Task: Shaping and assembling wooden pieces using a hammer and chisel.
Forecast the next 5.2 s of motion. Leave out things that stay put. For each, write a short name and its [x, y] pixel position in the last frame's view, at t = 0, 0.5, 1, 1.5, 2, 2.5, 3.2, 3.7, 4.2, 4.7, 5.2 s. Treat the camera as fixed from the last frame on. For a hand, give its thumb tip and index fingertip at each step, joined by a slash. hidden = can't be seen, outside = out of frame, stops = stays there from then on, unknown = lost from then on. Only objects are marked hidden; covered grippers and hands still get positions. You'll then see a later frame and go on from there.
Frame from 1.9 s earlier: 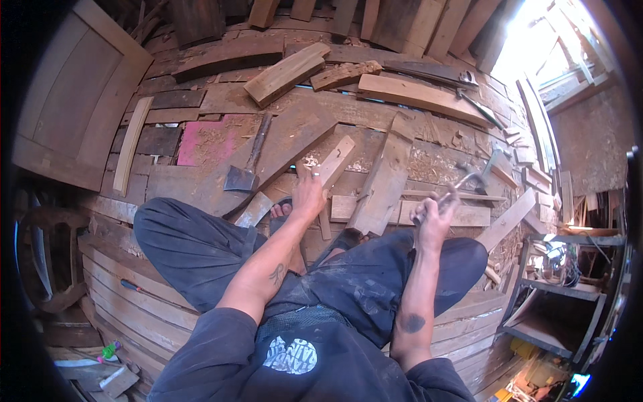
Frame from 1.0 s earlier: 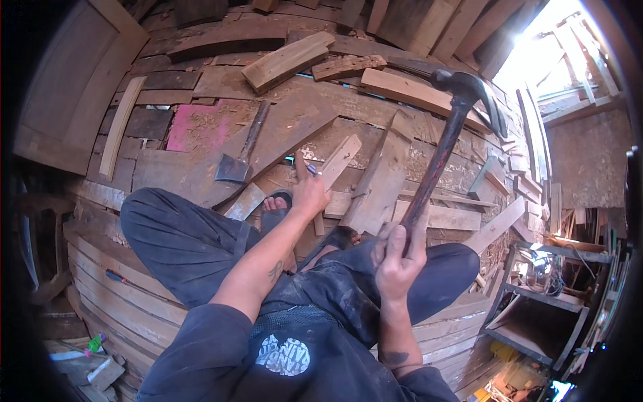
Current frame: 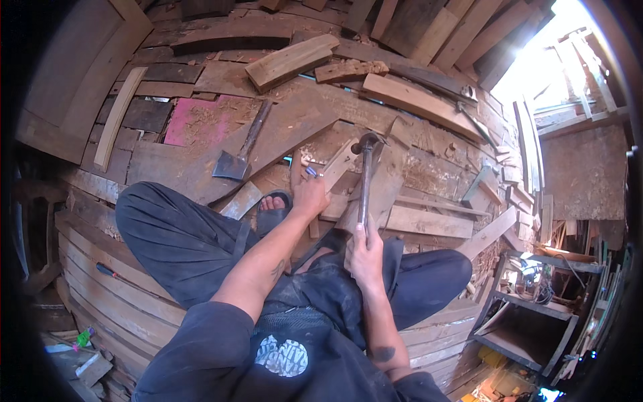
claw hammer: [366, 181] [471, 158] [486, 164] [376, 175] [377, 176] [500, 148] [452, 130] [388, 179] [365, 186] [504, 147] [380, 170]
right hand: [362, 223]/[366, 207] [425, 213]/[432, 191] [462, 213]/[463, 197] [379, 218]/[380, 201] [370, 224]/[371, 212] [446, 213]/[440, 183] [403, 225]/[385, 220] [390, 225]/[373, 239] [370, 231]/[364, 237] [445, 223]/[421, 214] [387, 215]/[374, 229]

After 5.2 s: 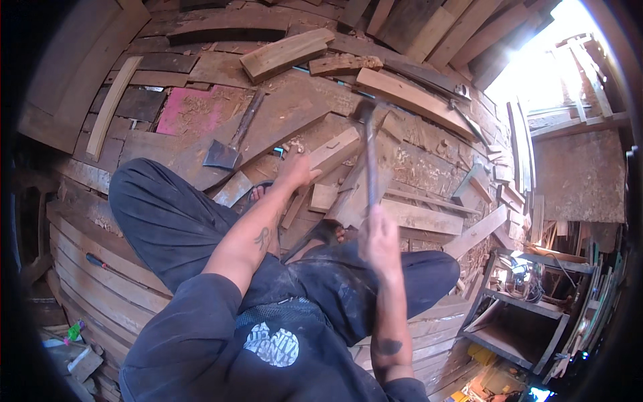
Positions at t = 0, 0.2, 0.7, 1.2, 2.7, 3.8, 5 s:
claw hammer: [372, 161] [474, 109] [366, 175] [368, 161] [350, 162] [349, 173] [412, 192]
short pale wooden block: [334, 151] [339, 152] [338, 159] [339, 152] [346, 153] [329, 154] [317, 133]
wide notched wooden plank: [362, 176] [362, 176] [362, 176] [362, 176] [362, 176] [362, 176] [378, 144]
left hand: [319, 172]/[305, 157] [323, 177]/[310, 160] [326, 180]/[315, 161] [325, 178]/[312, 164] [320, 181]/[309, 156] [315, 178]/[301, 157] [327, 177]/[335, 155]
right hand: [378, 205]/[365, 219] [438, 184]/[414, 188] [374, 214]/[361, 228] [362, 212]/[353, 224] [338, 209]/[338, 212] [329, 201]/[327, 212] [388, 210]/[368, 220]

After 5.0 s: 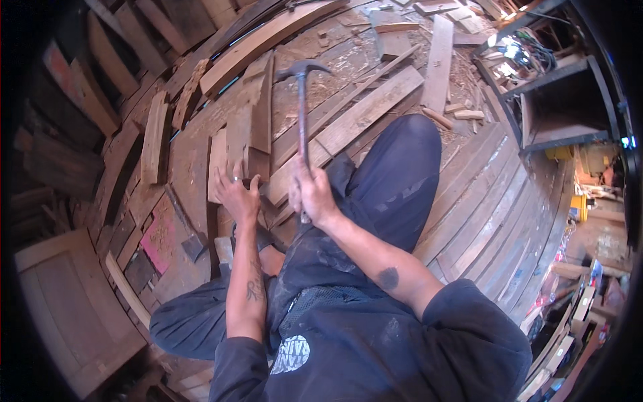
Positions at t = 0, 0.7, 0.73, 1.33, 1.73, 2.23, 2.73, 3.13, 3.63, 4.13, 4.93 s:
claw hammer: [302, 121] [341, 144] [346, 143] [338, 149] [325, 129] stops
long pointed wooden stick: [347, 103] [348, 100] [354, 100] [356, 99] [287, 114] [259, 155] [244, 162] [236, 170] [239, 182] [239, 178] [255, 164]
left hand: [259, 178]/[242, 160] [298, 159]/[286, 145] [300, 160]/[288, 147] [288, 158]/[286, 149] [221, 190]/[214, 196] [167, 266]/[162, 259] [185, 263]/[177, 257] [183, 250]/[172, 242] [191, 242]/[184, 230] [183, 238]/[173, 228] [165, 258]/[158, 249]
right hand: [298, 159]/[296, 182] [325, 145]/[313, 164] [324, 144]/[311, 164] [313, 146]/[303, 165] [303, 135]/[290, 149] [360, 75]/[347, 69] [300, 95]/[284, 89] [295, 99]/[284, 96] [303, 97]/[300, 98] [329, 89]/[315, 93] [371, 82]/[366, 77]

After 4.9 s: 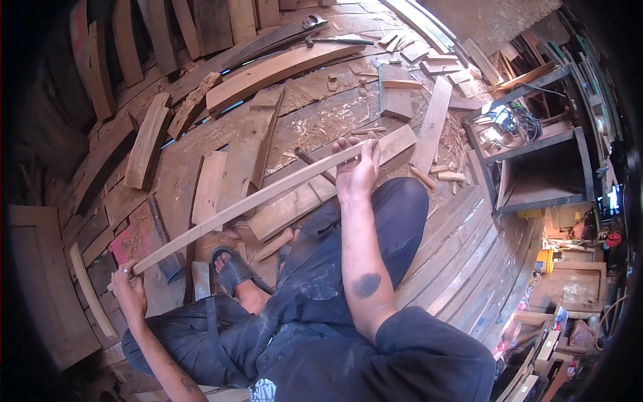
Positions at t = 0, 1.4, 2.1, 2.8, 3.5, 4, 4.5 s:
long pointed wooden stick: [251, 201] [241, 206] [223, 208] [198, 218] [208, 215] [201, 207] [233, 129]
left hand: [140, 275]/[134, 265] [158, 280]/[147, 274] [112, 275]/[104, 271] [85, 292]/[83, 289] [98, 274]/[98, 270] [96, 271]/[91, 265] [125, 378]/[119, 377]
right hand: [374, 142]/[370, 135] [353, 140]/[361, 128] [356, 136]/[376, 129] [349, 136]/[368, 129] [363, 136]/[390, 141] [365, 132]/[370, 130] [431, 70]/[420, 63]

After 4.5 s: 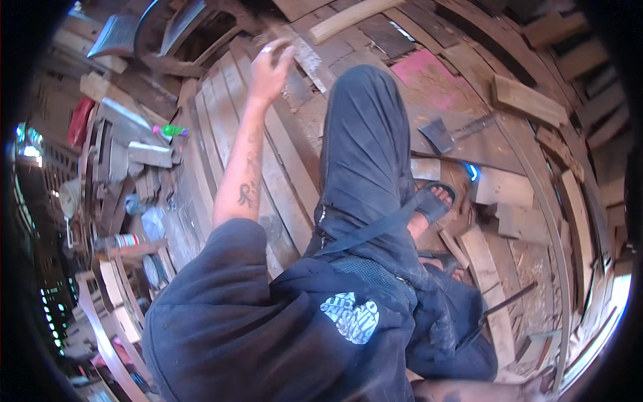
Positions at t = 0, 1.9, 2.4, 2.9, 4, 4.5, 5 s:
long pointed wooden stick: [548, 206] hidden hidden [610, 235] [618, 176] [543, 202] [494, 214]
metal file with red and black handle: hidden [249, 124] outside [576, 198] [598, 271] [570, 376] [579, 331]
left hand: [295, 53]/[292, 43] [255, 126]/[254, 128] outside [590, 214]/[594, 193] unknown

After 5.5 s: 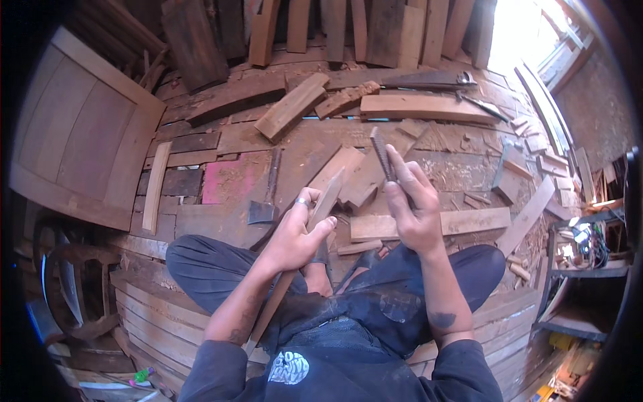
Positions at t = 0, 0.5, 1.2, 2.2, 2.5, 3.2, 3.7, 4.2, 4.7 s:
long pointed wooden stick: [298, 253] [313, 263] [310, 269] [316, 277] [317, 277] [317, 277] [315, 276] [316, 277] [316, 271]
metal file with red and black handle: [386, 166] [365, 198] [362, 201] [401, 206] [396, 214] [374, 211] [376, 213] [368, 210] [376, 202]
left hand: [334, 216]/[329, 198] [345, 219]/[353, 217] [340, 227]/[346, 229] [346, 248]/[350, 243] [347, 240]/[351, 233] [343, 237]/[349, 247] [341, 235]/[348, 244] [346, 231]/[351, 242] [349, 240]/[352, 237]
right hand: [390, 188]/[391, 150] [369, 205]/[364, 181] [365, 208]/[361, 185] [402, 219]/[395, 197] [391, 224]/[386, 198] [376, 224]/[371, 199] [377, 222]/[375, 199] [371, 221]/[366, 200] [374, 220]/[374, 201]

